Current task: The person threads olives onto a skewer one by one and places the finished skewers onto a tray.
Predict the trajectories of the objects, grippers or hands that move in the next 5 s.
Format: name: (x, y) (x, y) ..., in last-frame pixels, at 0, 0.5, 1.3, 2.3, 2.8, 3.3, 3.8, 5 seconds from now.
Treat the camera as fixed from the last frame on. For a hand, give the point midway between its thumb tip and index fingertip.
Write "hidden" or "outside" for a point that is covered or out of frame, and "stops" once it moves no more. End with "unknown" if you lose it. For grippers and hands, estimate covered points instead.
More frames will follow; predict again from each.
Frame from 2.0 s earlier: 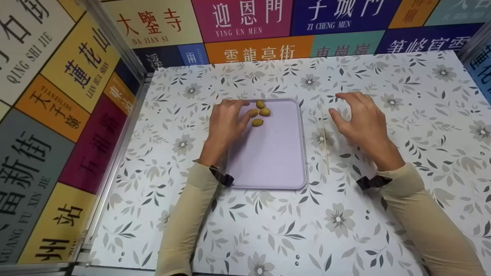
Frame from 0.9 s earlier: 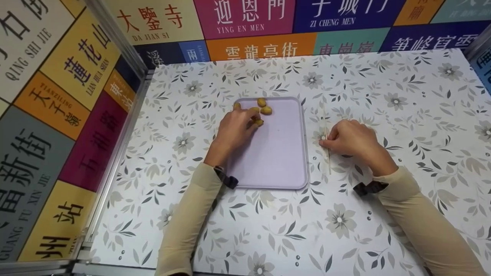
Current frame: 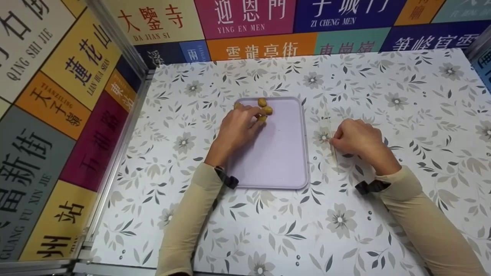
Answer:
thin wooden skewer: (331, 140) (335, 137) (331, 125) (291, 123) (291, 124) (289, 120) (287, 120) (284, 115)
green olive: (262, 119) (263, 116) (258, 101) (258, 100) (258, 100) (255, 101) (255, 102) (260, 99)
left hand: (269, 115) (269, 113) (263, 96) (262, 94) (263, 95) (262, 97) (263, 100) (262, 94)
right hand: (337, 140) (349, 142) (339, 123) (314, 132) (314, 131) (311, 128) (311, 129) (308, 127)

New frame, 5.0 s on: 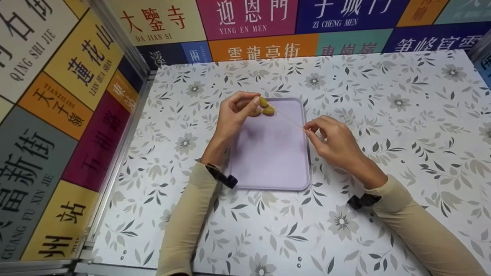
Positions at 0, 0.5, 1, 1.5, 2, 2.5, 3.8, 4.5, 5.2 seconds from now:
green olive: (262, 100) (265, 103) (268, 105) (253, 94) (240, 88) (245, 90) (253, 94) (257, 96) (260, 97)
left hand: (264, 94) (268, 98) (271, 100) (254, 86) (241, 82) (247, 84) (255, 89) (258, 90) (261, 92)

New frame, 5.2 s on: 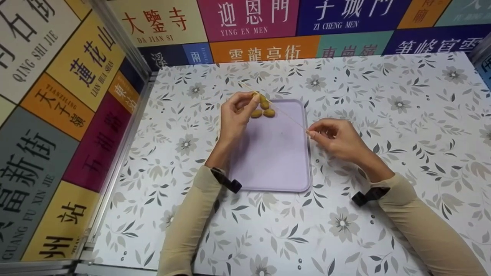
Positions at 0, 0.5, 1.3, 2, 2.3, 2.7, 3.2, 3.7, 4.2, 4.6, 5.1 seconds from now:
green olive: (261, 98) (265, 100) (272, 104) (277, 109) (278, 110) (281, 113) (285, 115) (288, 119) (290, 123) stops
left hand: (262, 93) (266, 96) (274, 101) (278, 105) (281, 106) (283, 109) (286, 112) (289, 114) (293, 118) (293, 120) (295, 122)

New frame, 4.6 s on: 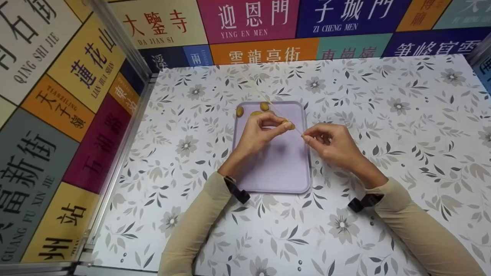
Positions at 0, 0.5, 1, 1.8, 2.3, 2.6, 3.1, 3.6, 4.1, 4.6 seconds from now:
thin wooden skewer: (278, 115) (279, 115) (281, 114) (289, 106) (289, 107) (288, 108) (282, 108) (275, 113) stops
green olive: (291, 126) (291, 128) (294, 128) (299, 120) (299, 120) (299, 121) (298, 122) (294, 128) stops
green olive: (270, 113) (270, 113) (270, 113) (269, 115) (271, 121) (269, 117) (256, 93) (243, 86) (236, 85) (235, 84)
left hand: (293, 121) (294, 124) (297, 124) (275, 111) (277, 118) (276, 113) (260, 88) (246, 83) (240, 82) (239, 81)

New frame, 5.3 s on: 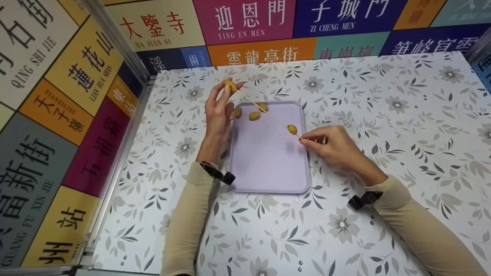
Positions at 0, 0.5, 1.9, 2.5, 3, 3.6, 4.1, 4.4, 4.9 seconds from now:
green olive: (230, 84) (231, 84) (239, 86) (242, 88) (244, 89) (247, 91) (250, 92) (252, 94) (255, 96)
left hand: (234, 80) (234, 80) (242, 82) (246, 84) (248, 86) (252, 89) (255, 90) (257, 91) (260, 94)

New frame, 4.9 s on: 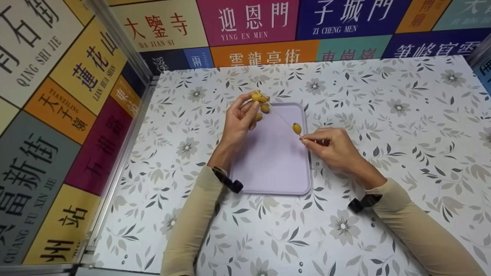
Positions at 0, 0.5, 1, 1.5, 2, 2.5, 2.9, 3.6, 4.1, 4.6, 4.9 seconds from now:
green olive: (258, 97) (261, 99) (263, 101) (265, 102) (267, 103) (270, 105) (273, 106) (277, 108) (280, 110) stops
left hand: (263, 95) (266, 98) (268, 99) (270, 101) (272, 103) (276, 105) (278, 106) (282, 107) (285, 109) stops

